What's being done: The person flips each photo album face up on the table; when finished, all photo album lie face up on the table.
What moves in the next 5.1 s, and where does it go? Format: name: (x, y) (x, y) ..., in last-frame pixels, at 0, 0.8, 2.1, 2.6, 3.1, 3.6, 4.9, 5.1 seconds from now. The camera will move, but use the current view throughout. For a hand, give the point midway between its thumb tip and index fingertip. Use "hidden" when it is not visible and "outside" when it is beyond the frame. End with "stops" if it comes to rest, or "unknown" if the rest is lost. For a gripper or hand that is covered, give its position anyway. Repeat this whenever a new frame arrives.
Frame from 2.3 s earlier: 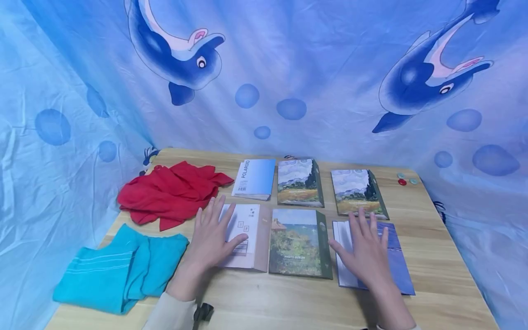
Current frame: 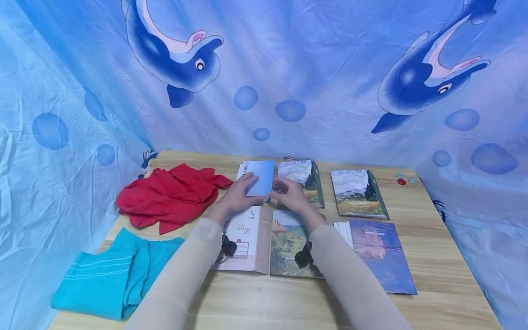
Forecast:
blue Polaroid photo album: (257, 179) (257, 179) (257, 170) (261, 167) (265, 165) (264, 165) (257, 169) (256, 169)
left hand: (256, 187) (255, 186) (248, 177) (253, 177) (255, 175) (255, 174) (244, 176) (242, 177)
right hand: (265, 186) (264, 188) (259, 177) (262, 176) (262, 175) (261, 175) (256, 187) (257, 188)

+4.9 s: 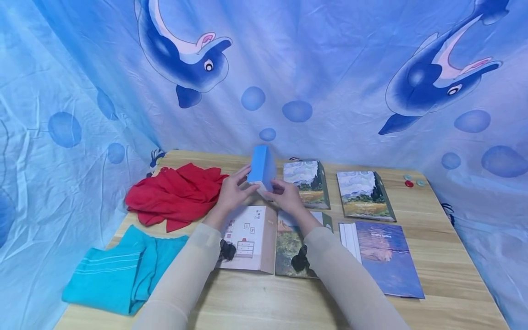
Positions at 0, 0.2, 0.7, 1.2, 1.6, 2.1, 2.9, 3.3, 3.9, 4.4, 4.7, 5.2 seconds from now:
blue Polaroid photo album: (263, 169) (263, 169) (259, 173) (259, 177) stops
left hand: (251, 176) (248, 176) (241, 180) (240, 186) (242, 187) (243, 185) (277, 191) (295, 200) (309, 196) stops
right hand: (262, 187) (262, 188) (261, 196) (265, 191) (265, 192) (269, 190) (317, 189) (328, 194) (329, 195) (327, 199) (322, 201) (320, 201)

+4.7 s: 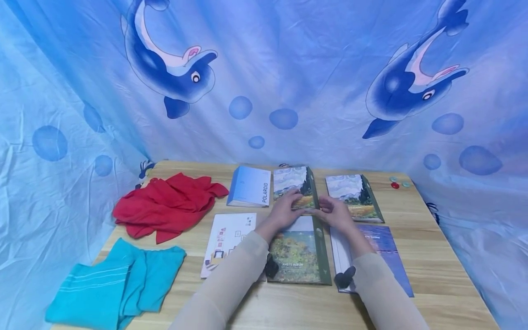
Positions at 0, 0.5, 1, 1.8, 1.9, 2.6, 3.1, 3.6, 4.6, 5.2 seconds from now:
wheat field painting photo album: (295, 189) (295, 189) (295, 188) (306, 180) (308, 179) (307, 178) (305, 177) (300, 179) (300, 188) (298, 189)
left hand: (300, 203) (299, 201) (298, 199) (301, 195) (301, 194) (299, 190) (298, 187) (290, 188) (283, 198) (283, 192)
right hand: (312, 205) (310, 205) (310, 202) (313, 189) (314, 188) (307, 193) (305, 199) (304, 201) (312, 201) (316, 196)

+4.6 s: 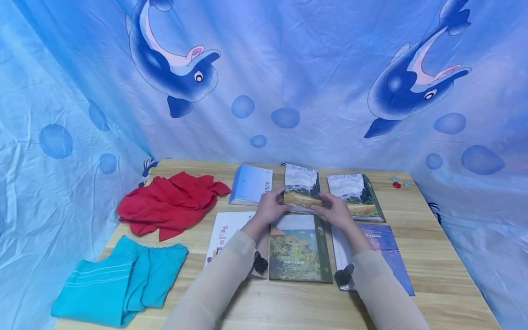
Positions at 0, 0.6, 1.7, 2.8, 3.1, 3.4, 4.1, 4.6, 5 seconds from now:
wheat field painting photo album: (355, 197) (355, 197) (355, 197) (355, 195) (355, 195) (354, 194) (357, 193) (363, 191) (364, 189)
left hand: (285, 197) (284, 191) (322, 197) (346, 207) (349, 206) (350, 208) (350, 208) (353, 205) (356, 203)
right hand: (313, 200) (318, 195) (363, 193) (373, 212) (375, 212) (375, 213) (376, 208) (377, 204) (380, 197)

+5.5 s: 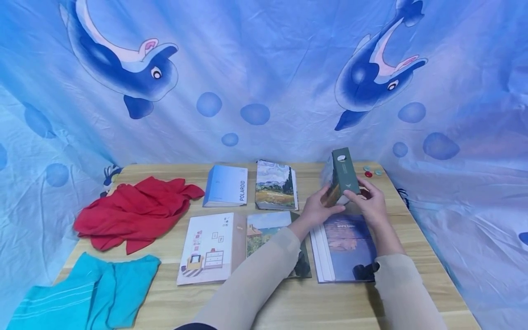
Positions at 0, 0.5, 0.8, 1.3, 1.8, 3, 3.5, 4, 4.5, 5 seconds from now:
wheat field painting photo album: (340, 177) (334, 176) (327, 176) (326, 177) (323, 177) (327, 184) (328, 186) (326, 187) stops
left hand: (335, 194) (332, 186) (326, 186) (322, 185) (321, 185) (314, 193) (314, 197) (306, 197) (301, 194) (283, 197)
right hand: (348, 183) (338, 184) (331, 189) (326, 197) (325, 199) (337, 199) (344, 197) (345, 194) (344, 194) (330, 194)

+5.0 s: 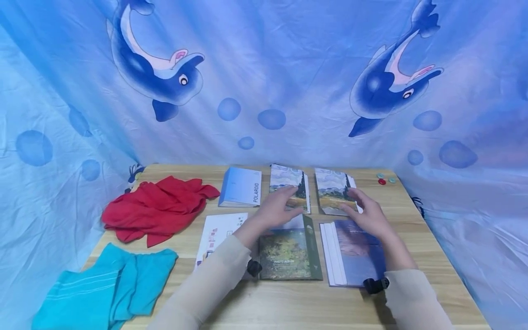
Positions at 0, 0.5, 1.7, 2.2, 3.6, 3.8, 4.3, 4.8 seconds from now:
pink and white illustrated photo album: (229, 247) (229, 247) (229, 247) (229, 247) (231, 240) (235, 238) (242, 234) (245, 233)
left hand: (297, 199) (267, 203) (233, 244) (235, 258) (233, 258) (234, 257) (236, 253) (232, 251)
right hand: (342, 198) (318, 206) (279, 228) (264, 238) (250, 243) (249, 243) (250, 243) (247, 249)

